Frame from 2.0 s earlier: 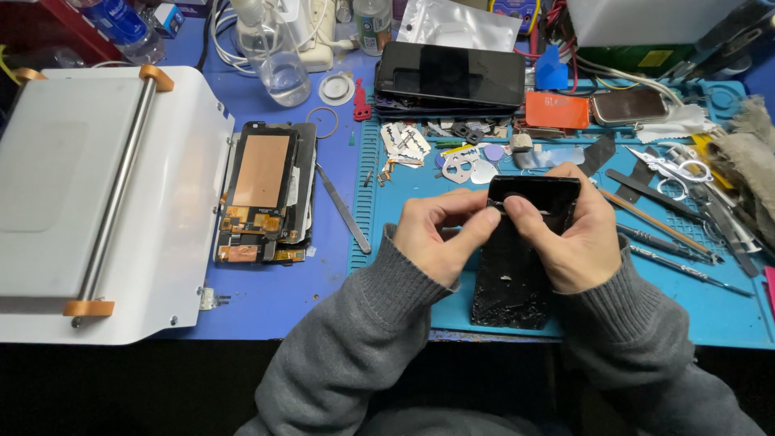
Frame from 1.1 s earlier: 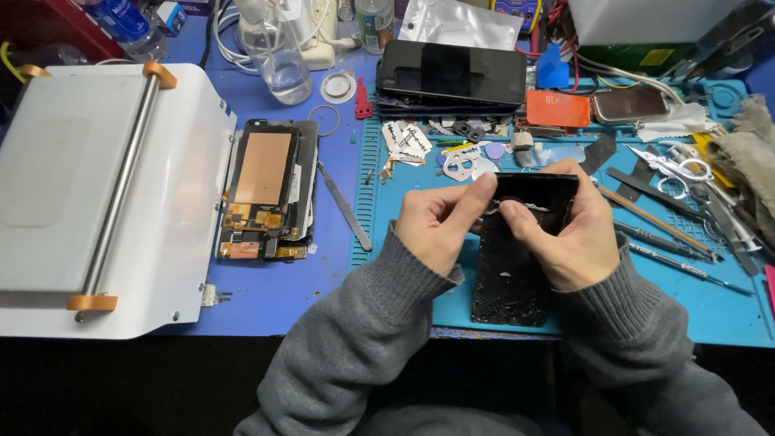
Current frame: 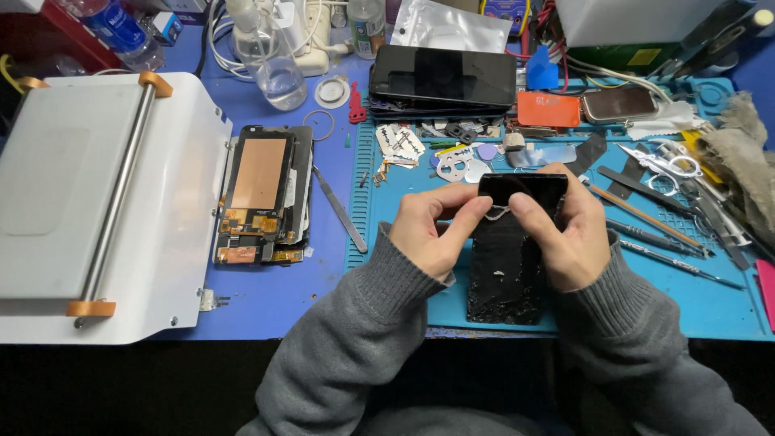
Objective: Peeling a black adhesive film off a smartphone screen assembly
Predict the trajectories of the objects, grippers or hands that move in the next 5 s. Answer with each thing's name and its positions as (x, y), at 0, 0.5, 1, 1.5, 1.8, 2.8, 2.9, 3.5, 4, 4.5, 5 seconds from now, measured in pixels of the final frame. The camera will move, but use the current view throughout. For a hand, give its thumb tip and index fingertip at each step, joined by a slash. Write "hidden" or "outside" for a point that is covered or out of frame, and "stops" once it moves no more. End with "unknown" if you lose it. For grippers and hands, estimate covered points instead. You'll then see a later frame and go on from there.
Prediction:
left hand: (486, 194)/(500, 190) (489, 188)/(500, 188) (497, 203)/(505, 184) (497, 196)/(507, 186) (500, 216)/(504, 194) (504, 193)/(502, 199) (516, 195)/(506, 201) (519, 200)/(514, 204) (527, 206)/(516, 208) (527, 219)/(521, 212) (526, 209)/(517, 207)
right hand: (517, 198)/(526, 198) (502, 205)/(527, 185) (507, 196)/(528, 187) (513, 208)/(531, 185) (515, 199)/(530, 191) (524, 199)/(536, 182) (517, 204)/(528, 180) (536, 188)/(530, 179) (535, 204)/(526, 178) (544, 200)/(538, 182) (559, 205)/(534, 182)

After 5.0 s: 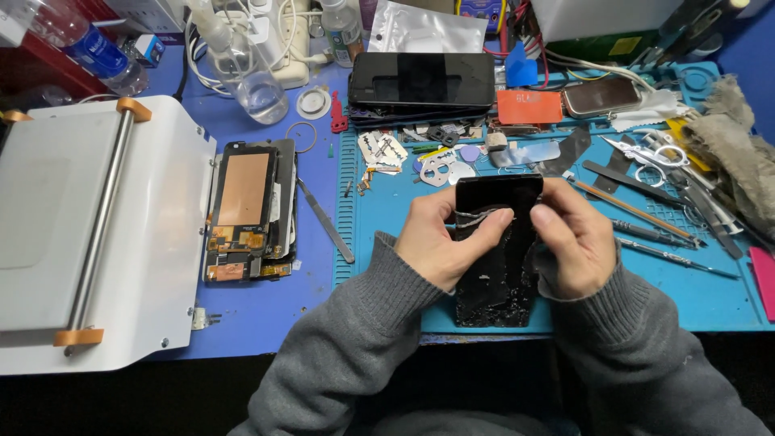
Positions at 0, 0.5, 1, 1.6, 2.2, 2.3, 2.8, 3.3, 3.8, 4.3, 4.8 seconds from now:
right hand: (541, 207)/(516, 186) (550, 204)/(541, 194) (546, 200)/(550, 197) (545, 203)/(547, 204) (548, 202)/(547, 202) (552, 210)/(551, 203) (548, 204)/(546, 201) (546, 203)/(545, 202) (548, 198)/(546, 208) (544, 195)/(544, 211) (576, 193)/(547, 203)

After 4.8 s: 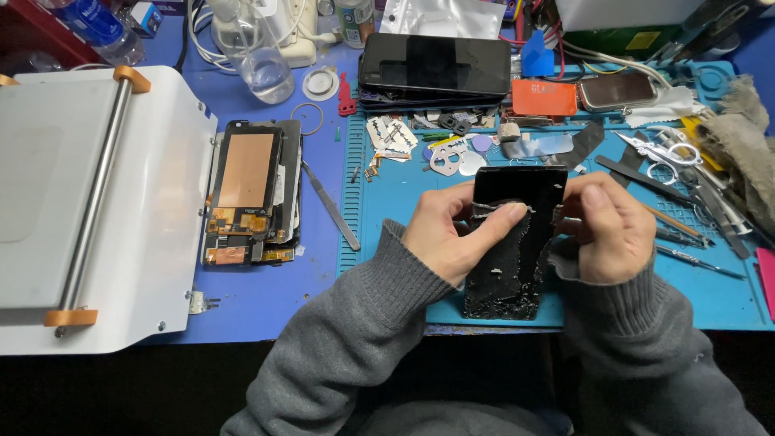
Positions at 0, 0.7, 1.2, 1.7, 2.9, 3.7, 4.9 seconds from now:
right hand: (589, 187)/(558, 197) (559, 187)/(550, 205) (582, 183)/(550, 201) (565, 220)/(552, 197) (558, 212)/(547, 199) (583, 218)/(554, 214) (579, 222)/(549, 214)

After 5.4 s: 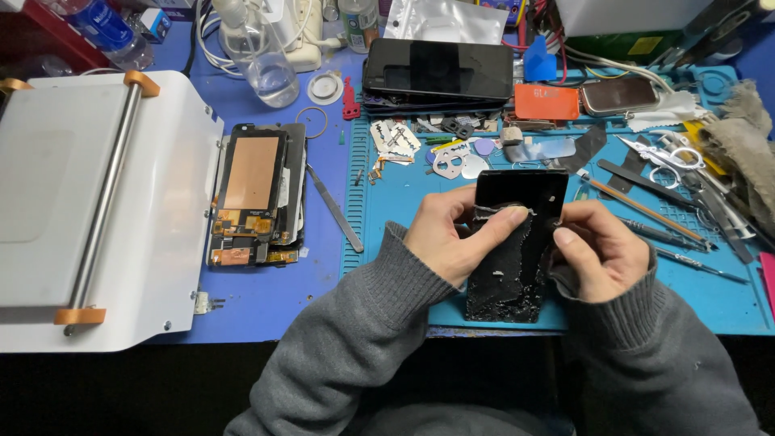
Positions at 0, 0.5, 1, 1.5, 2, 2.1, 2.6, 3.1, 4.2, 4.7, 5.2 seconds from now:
right hand: (561, 230)/(550, 219) (555, 220)/(545, 213) (554, 215)/(548, 229) (546, 215)/(547, 234) (566, 216)/(555, 234) (549, 217)/(548, 237) (561, 218)/(554, 233) (571, 207)/(563, 211) (545, 191)/(556, 193) (583, 208)/(565, 201) (568, 194)/(580, 174)

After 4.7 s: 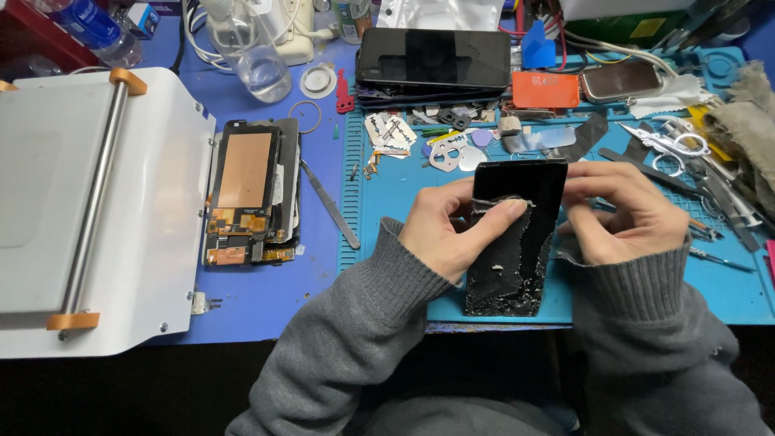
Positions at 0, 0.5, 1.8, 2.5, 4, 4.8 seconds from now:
left hand: (519, 205)/(525, 194) (517, 203)/(524, 194) (513, 198)/(501, 202) (508, 195)/(501, 201) (508, 224)/(511, 188) (510, 216)/(514, 187)
right hand: (582, 199)/(564, 192) (567, 185)/(579, 165) (545, 190)/(521, 191) (528, 209)/(521, 181) (525, 193)/(521, 178) (549, 196)/(519, 177)

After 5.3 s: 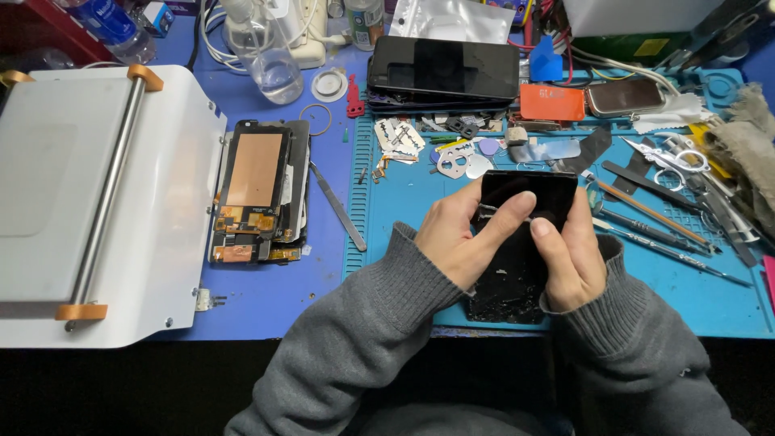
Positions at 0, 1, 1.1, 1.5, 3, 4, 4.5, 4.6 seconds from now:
left hand: (527, 201)/(525, 198) (503, 202)/(517, 189) (503, 211)/(515, 188) (503, 210)/(519, 181) (511, 215)/(513, 213) (509, 218)/(518, 216) (503, 205)/(475, 228) (504, 208)/(482, 225)
right hand: (543, 218)/(539, 163) (536, 219)/(528, 183) (536, 211)/(525, 187) (520, 204)/(524, 181) (537, 215)/(531, 188) (517, 208)/(525, 190) (513, 217)/(532, 190) (514, 224)/(530, 192)

